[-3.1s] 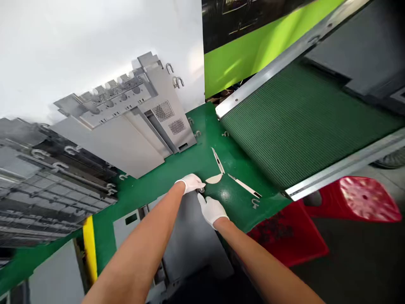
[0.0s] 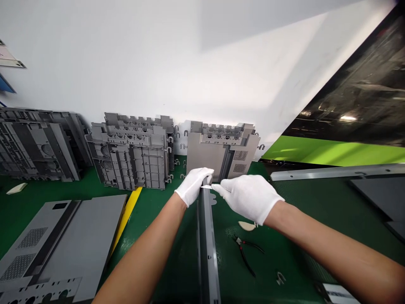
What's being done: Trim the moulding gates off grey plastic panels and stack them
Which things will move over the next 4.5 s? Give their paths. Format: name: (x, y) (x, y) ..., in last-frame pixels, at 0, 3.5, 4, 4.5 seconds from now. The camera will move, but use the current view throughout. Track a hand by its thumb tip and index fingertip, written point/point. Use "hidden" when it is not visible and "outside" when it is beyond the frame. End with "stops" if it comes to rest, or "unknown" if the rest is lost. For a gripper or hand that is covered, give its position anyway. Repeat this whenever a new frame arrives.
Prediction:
grey plastic panel with vents: (208, 247) (203, 244) (169, 265) (162, 272)
cream-handled trimming knife: (212, 187) hidden hidden (218, 241)
left hand: (214, 170)/(208, 181) (122, 277)/(131, 274) (175, 188)/(180, 184) (162, 184)/(164, 198)

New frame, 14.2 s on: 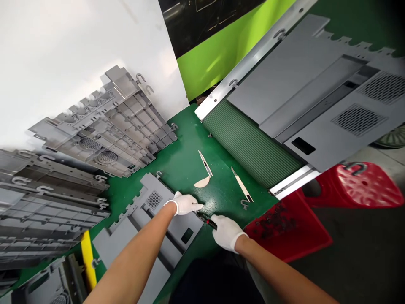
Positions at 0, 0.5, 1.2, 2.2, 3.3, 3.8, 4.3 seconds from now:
grey plastic panel with vents: (149, 241) (149, 239) (150, 241) (149, 243) (144, 245) (139, 228) hidden
red and black side cutters: (209, 221) (210, 222) (209, 219) (206, 217) (202, 215) (246, 247) (243, 246)
left hand: (204, 205)/(193, 212) (203, 203)/(192, 211) (203, 203)/(191, 210) (204, 203)/(193, 209) (201, 202)/(193, 209) (224, 193)/(222, 193) unknown
right hand: (216, 230)/(213, 227) (216, 230)/(213, 227) (211, 223)/(215, 224) (211, 225)/(211, 223) (213, 229)/(210, 222) (238, 249)/(239, 253) (240, 251)/(238, 251)

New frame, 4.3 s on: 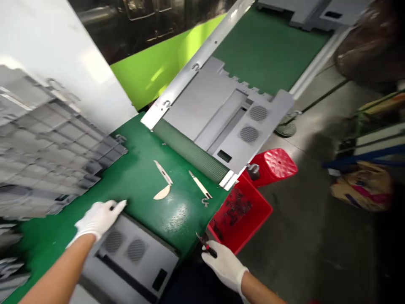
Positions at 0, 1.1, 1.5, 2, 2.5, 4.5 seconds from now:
red and black side cutters: (208, 247) (131, 220) (132, 222) (131, 220) (130, 218) (189, 250)
right hand: (205, 254)/(204, 254) (124, 222)/(139, 228) (128, 222)/(142, 227) (125, 221)/(141, 226) (124, 220)/(140, 223) (185, 248)/(195, 257)

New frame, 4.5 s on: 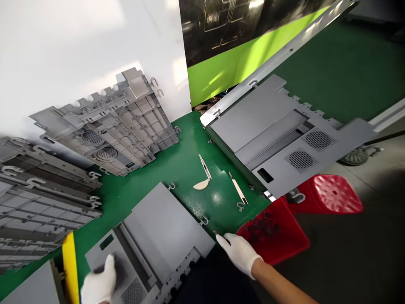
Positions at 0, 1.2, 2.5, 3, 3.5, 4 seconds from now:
grey plastic panel with vents: hidden (155, 247) (160, 237) (157, 258) (155, 259) (155, 262)
red and black side cutters: (221, 239) (210, 228) (236, 259) (186, 210) (184, 208) (184, 206)
right hand: (219, 235)/(226, 247) (208, 229)/(217, 237) (234, 256)/(232, 254) (183, 210)/(187, 218) (182, 209)/(186, 218) (182, 208)/(189, 215)

